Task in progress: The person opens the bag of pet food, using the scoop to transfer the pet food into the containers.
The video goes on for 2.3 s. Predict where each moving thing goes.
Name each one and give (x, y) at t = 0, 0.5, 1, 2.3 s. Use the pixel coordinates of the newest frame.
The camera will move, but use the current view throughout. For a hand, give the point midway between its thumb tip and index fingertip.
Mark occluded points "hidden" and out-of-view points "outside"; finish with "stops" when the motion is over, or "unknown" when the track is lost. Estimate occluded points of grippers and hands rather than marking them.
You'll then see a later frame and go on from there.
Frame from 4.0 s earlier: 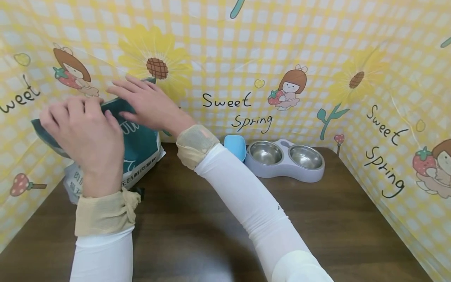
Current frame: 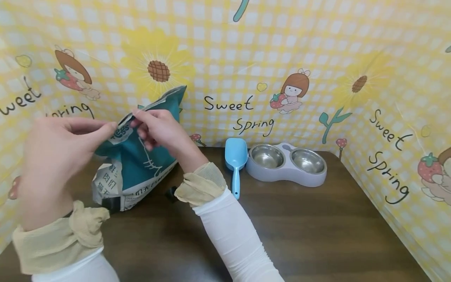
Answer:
left hand: (104, 125) (104, 121) (110, 119) (94, 110)
right hand: (127, 120) (126, 121) (127, 123) (141, 126)

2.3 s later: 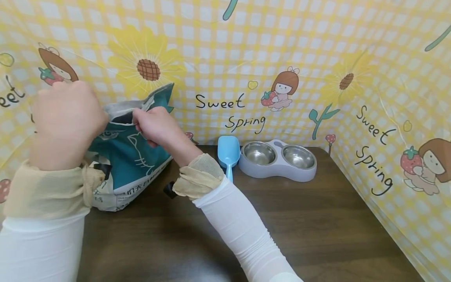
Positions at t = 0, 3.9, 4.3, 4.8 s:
teal and white pet food bag: (125, 154) (104, 127) (95, 143) (130, 160)
right hand: (132, 126) (135, 113) (125, 134) (164, 171)

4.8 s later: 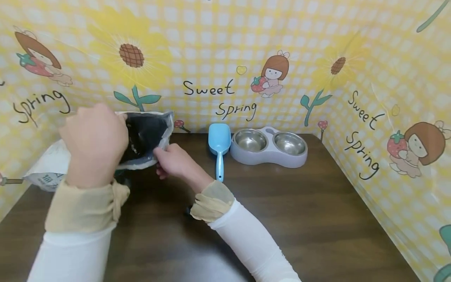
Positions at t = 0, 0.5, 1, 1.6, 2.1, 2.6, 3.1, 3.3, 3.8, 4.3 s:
teal and white pet food bag: (116, 147) (105, 149) (115, 144) (110, 148) (113, 147) (111, 151) stops
left hand: (107, 119) (120, 112) (138, 101) (110, 118) (122, 150) (103, 143) (119, 150) (116, 147) stops
right hand: (151, 158) (160, 159) (175, 145) (147, 170) (149, 162) (163, 175) stops

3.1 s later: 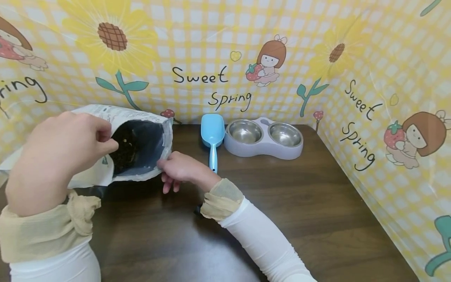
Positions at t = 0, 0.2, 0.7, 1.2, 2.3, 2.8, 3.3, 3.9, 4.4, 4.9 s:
teal and white pet food bag: (99, 149) (97, 150) (96, 149) (96, 149) (97, 150) (97, 149) (93, 150) (97, 149) (109, 150) (125, 145)
left hand: (103, 146) (99, 143) (97, 142) (96, 141) (101, 141) (95, 141) (88, 143) (98, 143) (112, 142) (122, 139)
right hand: (157, 172) (155, 172) (155, 172) (157, 171) (205, 144) (216, 154) (189, 142) (153, 140) (163, 128) (176, 123)

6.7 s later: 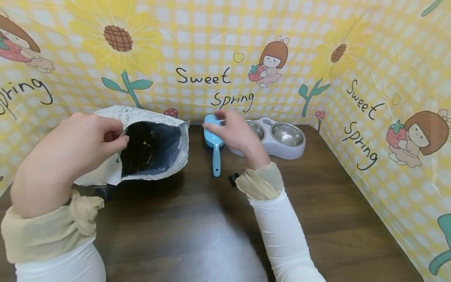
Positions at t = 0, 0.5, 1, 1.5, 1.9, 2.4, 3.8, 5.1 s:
light blue plastic scoop: (214, 137) (214, 137) (214, 137) (216, 137) (215, 137) (213, 138) (214, 141) (221, 117)
left hand: (112, 140) (116, 142) (118, 143) stops
right hand: (203, 119) (225, 119) (211, 144) (211, 162) (215, 161) (220, 160) (219, 156) (238, 140)

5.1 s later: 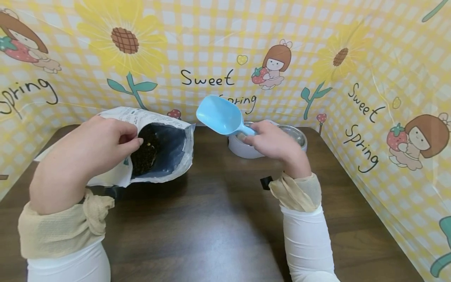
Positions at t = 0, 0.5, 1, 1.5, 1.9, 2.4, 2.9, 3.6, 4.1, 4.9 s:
light blue plastic scoop: (225, 119) (212, 144) (182, 153) (177, 148) (171, 150) (169, 148) (165, 150) (160, 151) (160, 150) (163, 146)
right hand: (241, 142) (241, 160) (210, 167) (199, 166) (191, 166) (188, 163) (183, 164) (177, 165) stops

